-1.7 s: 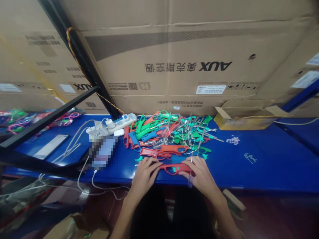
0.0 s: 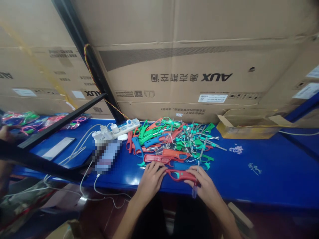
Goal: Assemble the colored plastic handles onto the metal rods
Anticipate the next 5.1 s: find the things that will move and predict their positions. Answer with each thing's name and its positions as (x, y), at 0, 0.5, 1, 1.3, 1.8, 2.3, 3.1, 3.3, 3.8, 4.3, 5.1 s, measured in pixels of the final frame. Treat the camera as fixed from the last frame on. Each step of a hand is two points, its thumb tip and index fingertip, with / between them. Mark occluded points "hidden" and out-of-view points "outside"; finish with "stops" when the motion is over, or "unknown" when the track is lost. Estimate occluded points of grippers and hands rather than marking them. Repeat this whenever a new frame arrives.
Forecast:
red plastic handle half-shell: (183, 175) (183, 176) (184, 176) (183, 177) (183, 180) (183, 178) (181, 144) (179, 136) (180, 135) (178, 137) (171, 142)
red handle body with metal rod: (174, 175) (174, 175) (175, 176) (175, 176) (175, 178) (174, 176) (173, 142) (172, 134) (172, 132) (172, 134) (168, 135)
clear purple-handled screwdriver: (196, 183) (198, 185) (198, 186) (197, 188) (196, 191) (196, 189) (185, 153) (183, 144) (187, 147) (187, 148) (180, 156)
left hand: (165, 172)/(169, 170) (165, 172)/(169, 170) (165, 173)/(169, 170) (167, 173)/(169, 172) (168, 175)/(169, 173) (166, 172)/(168, 171) (169, 141)/(174, 142) (170, 134)/(174, 132) (171, 135)/(171, 139) (170, 132)/(172, 132) (166, 130)/(173, 135)
right hand: (186, 181)/(185, 172) (188, 181)/(187, 174) (188, 181)/(187, 175) (188, 183)/(187, 180) (188, 186)/(186, 180) (195, 184)/(186, 176) (184, 146)/(180, 143) (179, 138)/(178, 136) (181, 139)/(180, 136) (178, 143)/(177, 139) (168, 148)/(171, 151)

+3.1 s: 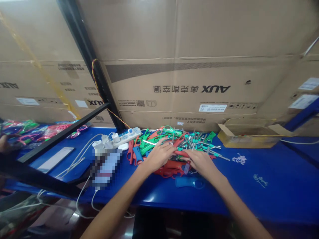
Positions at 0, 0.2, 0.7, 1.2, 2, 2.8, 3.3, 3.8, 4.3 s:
red plastic handle half-shell: (183, 154) (181, 145) (182, 145) (181, 147) (174, 152) (175, 159) (174, 154) stops
red handle body with metal rod: (175, 152) (174, 143) (175, 142) (174, 144) (171, 145) (180, 154) (181, 151) stops
clear purple-handled screwdriver: (188, 163) (186, 154) (190, 157) (190, 158) (184, 167) (214, 149) (202, 153) stops
left hand: (171, 151)/(177, 151) (172, 143)/(176, 141) (174, 145)/(173, 149) (173, 142)/(175, 141) (169, 140)/(175, 145) (183, 156)/(180, 162) (181, 157)/(183, 151) (179, 156)/(180, 150) (179, 157)/(180, 152)
right hand: (187, 156)/(182, 153) (181, 147)/(180, 145) (183, 149)/(182, 145) (181, 153)/(180, 148) (172, 158)/(174, 162) (196, 139)/(196, 138) (185, 149)/(187, 147) (184, 147)/(186, 147) (185, 150)/(186, 149)

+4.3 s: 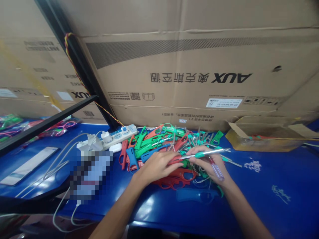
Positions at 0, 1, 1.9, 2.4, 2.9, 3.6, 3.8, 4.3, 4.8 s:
red plastic handle half-shell: (173, 160) (171, 164) (173, 164) (173, 165) (175, 164) (175, 162) (175, 162) (175, 163) (176, 166)
red handle body with metal rod: (183, 158) (180, 161) (182, 161) (182, 161) (183, 162) (183, 159) (183, 160) (183, 160) (173, 157)
clear purple-handled screwdriver: (214, 166) (213, 169) (211, 167) (211, 167) (211, 170) stops
left hand: (182, 165)/(183, 157) (174, 163)/(175, 167) (183, 166)/(180, 168) (184, 168)/(179, 170) (183, 166)/(179, 172) (182, 164)/(181, 164) (182, 164)/(180, 165) (181, 164)/(178, 168) unknown
right hand: (190, 158)/(192, 156) (187, 162)/(189, 159) (187, 160)/(188, 158) (187, 160)/(188, 158) (186, 161)/(186, 162) (186, 159)/(187, 160) (186, 160)/(187, 161) (186, 161)/(187, 159) (191, 161)/(176, 151)

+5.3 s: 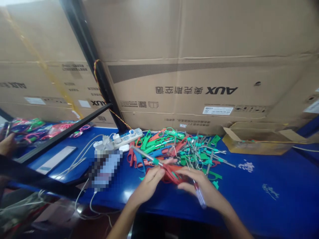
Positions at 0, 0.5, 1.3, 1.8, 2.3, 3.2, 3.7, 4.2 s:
red plastic handle half-shell: (172, 175) (176, 195) (181, 196) (187, 191) (191, 183) (186, 197) (175, 200) (175, 202)
red handle body with metal rod: (165, 169) (170, 194) (172, 195) (173, 195) (176, 197) (175, 194) stops
clear purple-handled screwdriver: (198, 192) (191, 212) (194, 207) (201, 210) (212, 208) (204, 213) (190, 212) (190, 214)
left hand: (165, 168)/(174, 168) (167, 198)/(168, 187) (166, 191)/(166, 190) (166, 191)/(166, 190) (163, 191)/(165, 186) (165, 192)/(167, 190) (166, 194)/(167, 191) (162, 192)/(164, 191)
right hand: (177, 187)/(172, 175) (180, 204)/(177, 193) (180, 200)/(178, 193) (187, 193)/(186, 186) (196, 187)/(192, 181) (189, 193)/(183, 189) (176, 193)/(172, 195) (176, 194)/(171, 195)

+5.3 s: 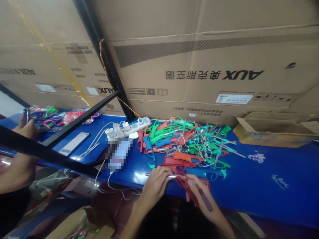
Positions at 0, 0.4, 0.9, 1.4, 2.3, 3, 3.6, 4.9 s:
red plastic handle half-shell: (188, 189) (195, 190) (204, 188) (181, 188) (180, 191) (178, 193) (236, 202) (187, 190)
clear purple-handled screwdriver: (203, 197) (210, 199) (216, 202) (192, 188) (192, 190) (190, 190) (245, 229) (198, 191)
right hand: (188, 179)/(181, 178) (196, 177)/(189, 175) (200, 194)/(197, 184) (180, 179)/(178, 175) (184, 180)/(177, 176) (181, 180)/(174, 177) (221, 200)/(221, 197) (188, 183)/(184, 179)

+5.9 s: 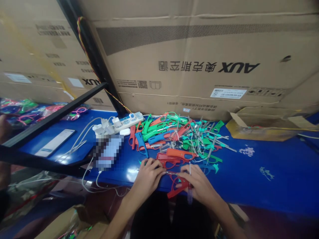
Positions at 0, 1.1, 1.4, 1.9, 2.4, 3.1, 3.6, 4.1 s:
red plastic handle half-shell: (179, 189) (170, 188) stops
clear purple-handled screwdriver: (190, 187) (181, 188) stops
right hand: (178, 184)/(176, 176) (174, 181)/(168, 175) (175, 180)/(170, 175) (175, 181)/(168, 175) (175, 181)/(168, 175) (174, 181)/(168, 176) stops

